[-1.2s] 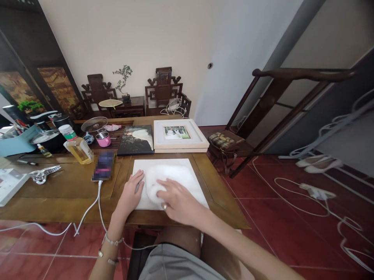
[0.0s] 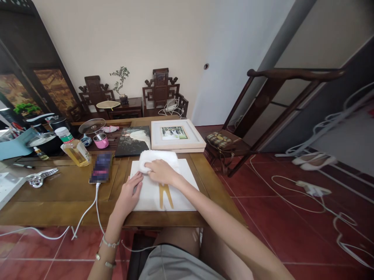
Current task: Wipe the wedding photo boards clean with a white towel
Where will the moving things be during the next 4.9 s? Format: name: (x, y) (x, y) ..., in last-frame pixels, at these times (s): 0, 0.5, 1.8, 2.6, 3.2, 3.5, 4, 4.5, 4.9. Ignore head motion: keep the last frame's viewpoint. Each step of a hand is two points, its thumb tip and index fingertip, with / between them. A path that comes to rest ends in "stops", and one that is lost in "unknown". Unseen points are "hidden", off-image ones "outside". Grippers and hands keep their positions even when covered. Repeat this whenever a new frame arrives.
white towel: (158, 162) (171, 159) (189, 170) (185, 162) (197, 193) (182, 164) (178, 205) (173, 170) (175, 201)
right hand: (151, 172)/(147, 173) (167, 166)/(163, 169) (190, 182)/(189, 185) (188, 169)/(187, 169) (206, 202)/(199, 199) (176, 174)/(172, 176) (183, 237)/(170, 239) (166, 186)/(158, 185) (171, 231)/(159, 225)

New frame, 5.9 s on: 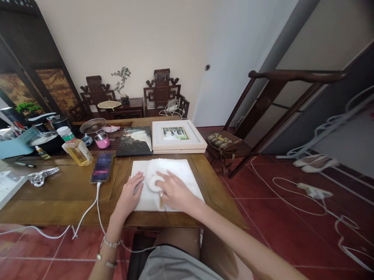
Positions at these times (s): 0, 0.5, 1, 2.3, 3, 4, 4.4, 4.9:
white towel: (168, 175) (162, 201) (162, 165) (199, 190) (200, 193) (202, 195) (191, 174) (191, 196)
left hand: (143, 183)/(147, 177) (136, 178)/(139, 167) (144, 183)/(148, 177) stops
right hand: (162, 192)/(155, 190) (151, 231)/(143, 227) (154, 175)/(150, 177) (202, 203)/(196, 209) (207, 213)/(198, 216) (207, 215)/(200, 217) (189, 183)/(189, 186) (190, 220)/(180, 221)

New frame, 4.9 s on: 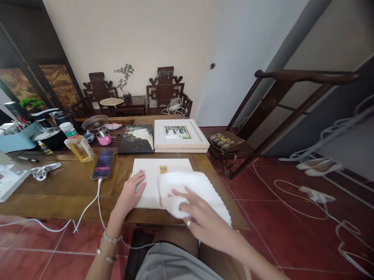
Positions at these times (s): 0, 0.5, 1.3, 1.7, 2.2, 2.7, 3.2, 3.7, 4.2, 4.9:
white towel: (192, 195) (177, 165) (172, 169) (172, 192) (167, 169) (173, 199) (156, 161) (180, 161) (207, 203) (198, 183)
left hand: (145, 183)/(149, 177) (146, 183)/(149, 176) (145, 183)/(149, 176) (144, 182)/(150, 176) (142, 179)/(145, 169) (143, 180)/(147, 172) (145, 182)/(150, 177) (145, 183)/(149, 178) unknown
right hand: (190, 218)/(180, 219) (172, 176)/(166, 178) (162, 182)/(156, 180) (160, 221)/(153, 213) (155, 186)/(149, 180) (161, 225)/(154, 219) (148, 171)/(145, 173) (175, 167)/(172, 171) (210, 225)/(201, 227) (201, 198)/(196, 203)

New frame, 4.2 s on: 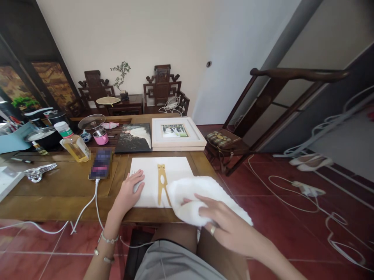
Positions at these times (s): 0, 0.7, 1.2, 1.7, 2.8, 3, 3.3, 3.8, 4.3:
white towel: (205, 201) (196, 181) (189, 173) (180, 191) (173, 198) (167, 170) (165, 181) (165, 166) (160, 199)
right hand: (208, 222)/(199, 224) (199, 196)/(194, 201) (188, 181)/(189, 185) (176, 213)/(167, 215) (167, 221)/(159, 219) (159, 184)/(154, 184) (157, 203)/(151, 199) (154, 180)/(150, 175) (144, 228)/(139, 216)

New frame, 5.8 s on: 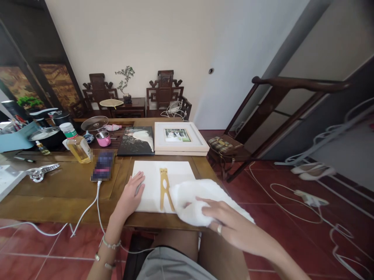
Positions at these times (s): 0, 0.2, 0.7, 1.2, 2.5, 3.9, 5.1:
white towel: (208, 202) (198, 189) (193, 173) (198, 182) (185, 187) (168, 171) (153, 161)
right hand: (210, 219)/(199, 217) (203, 200)/(196, 205) (191, 186)/(187, 189) (201, 196)/(198, 199) (178, 209)/(169, 209) (155, 187)/(150, 181) (147, 169)/(144, 172)

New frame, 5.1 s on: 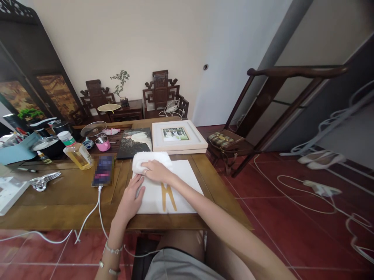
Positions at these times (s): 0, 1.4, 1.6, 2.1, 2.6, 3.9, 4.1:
white towel: (151, 163) (192, 173) (209, 203) (187, 165) (205, 203) (169, 167) (156, 178)
right hand: (146, 171)/(143, 174) (193, 185)/(190, 188) (214, 223)/(204, 225) (185, 170)/(187, 174) (209, 222)/(205, 230) (159, 179)/(155, 179) (148, 199)/(143, 199)

